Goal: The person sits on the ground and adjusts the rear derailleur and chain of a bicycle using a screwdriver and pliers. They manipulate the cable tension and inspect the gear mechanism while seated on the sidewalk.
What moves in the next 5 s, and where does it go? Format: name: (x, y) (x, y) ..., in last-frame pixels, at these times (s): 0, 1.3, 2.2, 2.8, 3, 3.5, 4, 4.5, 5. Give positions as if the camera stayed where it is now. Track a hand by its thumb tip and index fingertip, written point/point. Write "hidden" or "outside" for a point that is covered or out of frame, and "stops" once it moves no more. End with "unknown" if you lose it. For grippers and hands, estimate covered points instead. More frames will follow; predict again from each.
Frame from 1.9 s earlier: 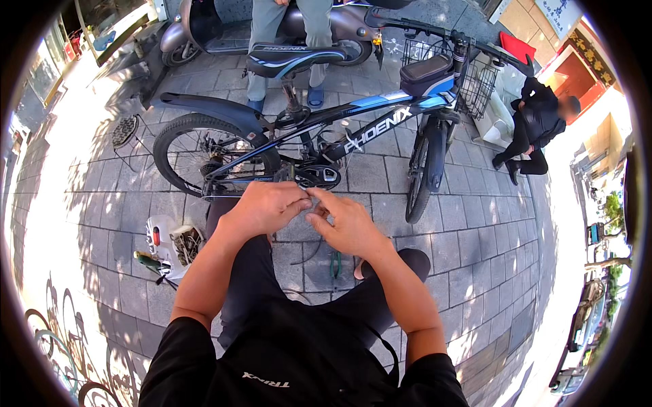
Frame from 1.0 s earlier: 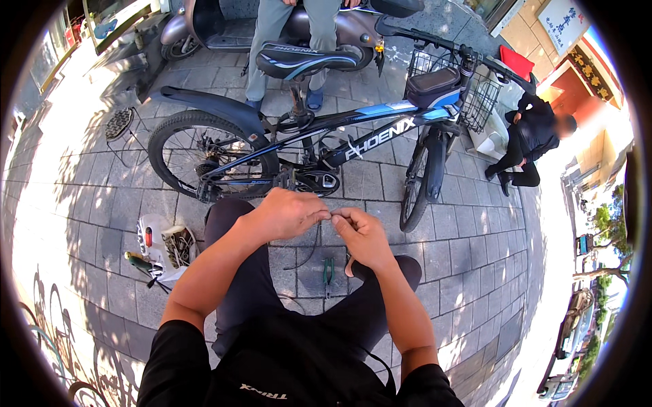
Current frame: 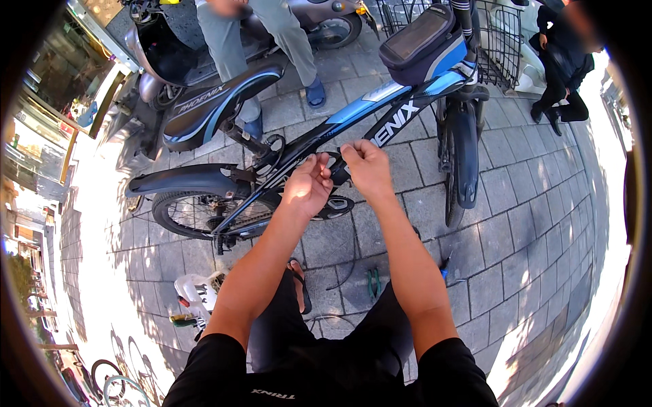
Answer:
black cable housing: (328, 156) (321, 154) (321, 155) (318, 159) (314, 159) (313, 168) stops
thin silver inner cable: (341, 153) hidden hidden hidden hidden (330, 171) (322, 171) stops
left hand: (312, 154)/(321, 157) (303, 162)/(310, 158) (307, 162)/(308, 162) (300, 165)/(302, 167) (299, 164)/(305, 168) (303, 169)/(312, 175) stops
right hand: (345, 147)/(345, 152) (336, 146)/(341, 146) (329, 122)/(340, 150) (326, 123)/(343, 150) (334, 129)/(344, 151) (337, 169)/(341, 166) (330, 169)/(334, 168) stops

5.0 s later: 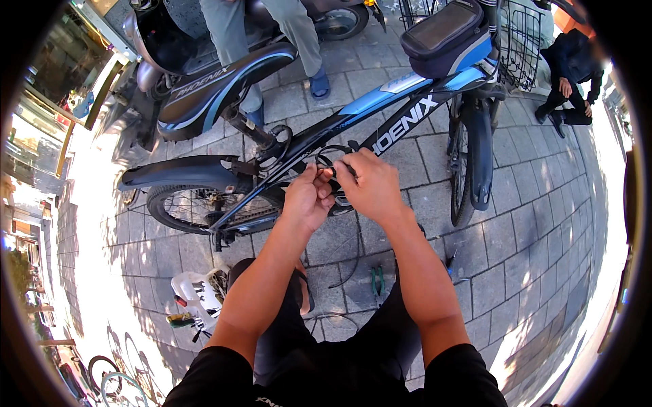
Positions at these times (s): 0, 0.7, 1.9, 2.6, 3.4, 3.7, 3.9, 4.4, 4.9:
black cable housing: (321, 160) (327, 163) (334, 151) (333, 153) (305, 150) (299, 141) (301, 143) (292, 156) (298, 154)
thin silver inner cable: (334, 168) (347, 167) (361, 148) (365, 167) (365, 173) (362, 173) (363, 169) (359, 171) (356, 175)
left hand: (312, 164)/(322, 171) (321, 164)/(330, 171) (335, 155)/(343, 161) (334, 155)/(349, 161) (340, 159)/(350, 166) (341, 158)/(348, 162) (342, 162)/(344, 155) (337, 160)/(339, 158) (328, 161)/(324, 156)
right hand: (341, 165)/(347, 163) (352, 162)/(355, 174) (365, 137)/(364, 145) (375, 172)/(375, 175) (374, 177)/(376, 180) (372, 177)/(372, 180) (370, 173)/(369, 177) (366, 171)/(364, 178) (365, 176)/(360, 181)

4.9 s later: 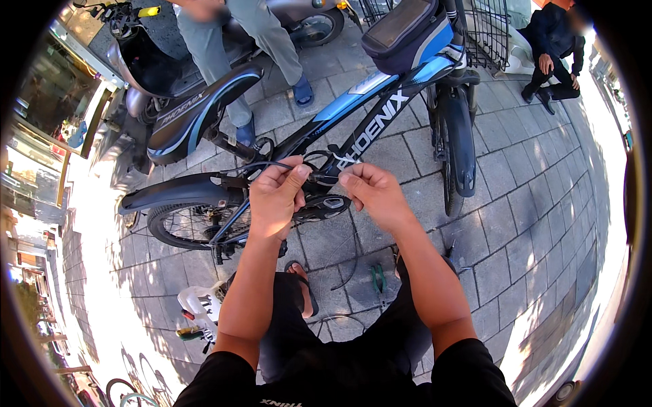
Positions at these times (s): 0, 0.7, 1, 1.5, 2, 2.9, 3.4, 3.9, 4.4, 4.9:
black cable housing: (277, 164) (282, 171) (279, 168) (278, 169) (265, 170) (263, 165) (267, 168) (262, 161) (273, 173) (268, 174)
right hand: (343, 177)/(339, 182) (338, 178)/(334, 183) (339, 179)/(337, 181) (339, 184)/(337, 185) (337, 184)/(336, 186) (339, 183)/(339, 187) (342, 185)/(342, 189) (343, 184)/(343, 189) (344, 187)/(341, 190) (343, 190)/(341, 190)

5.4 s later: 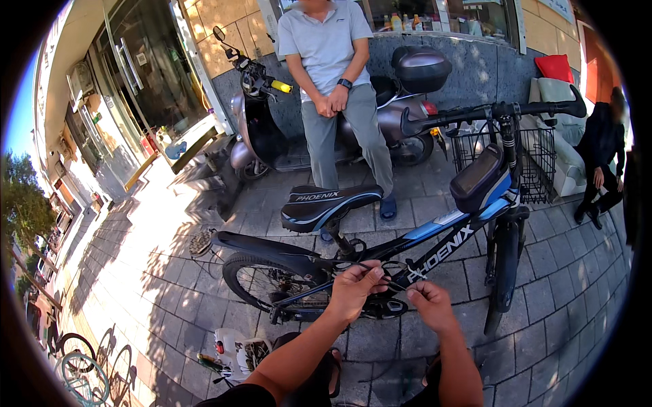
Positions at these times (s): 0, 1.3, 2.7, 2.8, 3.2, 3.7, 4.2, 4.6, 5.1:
black cable housing: (357, 265) (342, 292) (309, 304) (305, 302) (296, 298) (380, 270) (379, 267) (379, 265) (360, 276)
thin silver inner cable: (402, 288) (375, 309) (244, 326) (231, 321) (219, 326) (246, 311) (265, 310) (266, 309) (259, 313)
left hand: (380, 272)/(383, 267) (354, 294)/(359, 294) (231, 322)/(247, 303) (211, 329)/(225, 312) (194, 328)/(205, 319) (189, 319)/(198, 317) (203, 323)/(214, 323) stops
right hand: (409, 294)/(407, 294) (384, 314)/(385, 306) (325, 303)/(318, 302) (321, 299)/(315, 297) (301, 296)/(296, 301) (382, 265)/(379, 271) (380, 263)/(376, 268) (381, 261)/(377, 266) (357, 275)/(357, 280)

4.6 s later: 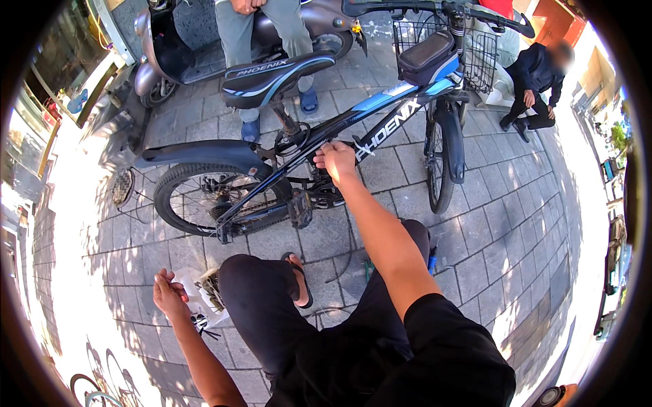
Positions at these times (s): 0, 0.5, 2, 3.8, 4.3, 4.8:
black cable housing: (322, 148) (305, 161) (300, 173) (298, 173) (300, 167) (302, 161)
thin silver inner cable: (214, 226) (208, 234) (233, 226) (229, 237) (220, 239) (220, 242)
left hand: (157, 276)/(166, 270) (156, 277)/(165, 271) (191, 251)/(200, 247) (190, 275)/(197, 268) (173, 289)/(179, 280) (170, 292)/(178, 283)
right hand: (324, 143)/(320, 149) (301, 161)/(301, 166) (302, 167)/(299, 174) (305, 165)/(302, 170) (300, 164)/(299, 175) (299, 157)/(297, 169)

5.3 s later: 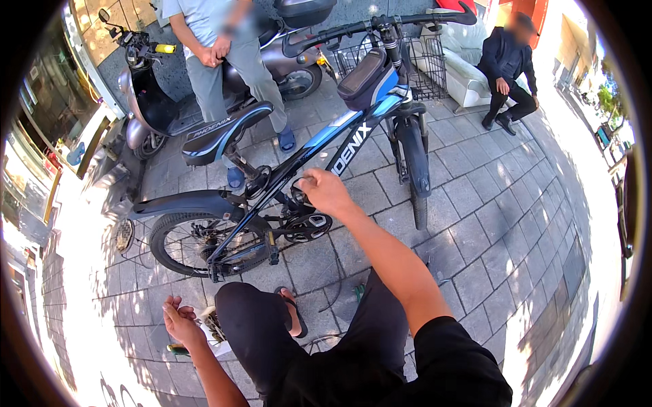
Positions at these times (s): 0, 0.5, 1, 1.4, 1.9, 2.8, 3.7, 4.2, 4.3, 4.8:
black and blue Phoenix bicycle: (295, 171) (295, 171) (297, 174) (297, 174) (309, 183) (375, 160) (348, 153) (354, 157) (354, 156) (349, 169)
thin silver inner cable: (212, 260) (205, 249) (212, 234) (213, 226) (199, 240) (230, 220) (232, 217) (223, 219) (221, 223) (241, 205)
left hand: (163, 304)/(171, 297) (169, 262)/(177, 253) (179, 247)/(187, 240) (183, 233)/(193, 226) (169, 250)/(180, 239) (200, 226)/(213, 219) (208, 226)/(221, 221) (200, 226)/(213, 222) (201, 228)/(213, 224) (247, 227)/(242, 233)
right hand: (302, 181)/(307, 177) (455, 25)/(453, 8) (468, 36)/(472, 34) (477, 40)/(491, 49) (519, 65)/(532, 74) (538, 81)/(546, 92) (499, 50)/(510, 58) (503, 59)/(503, 44) (486, 59)/(486, 46) (314, 209)/(311, 196)

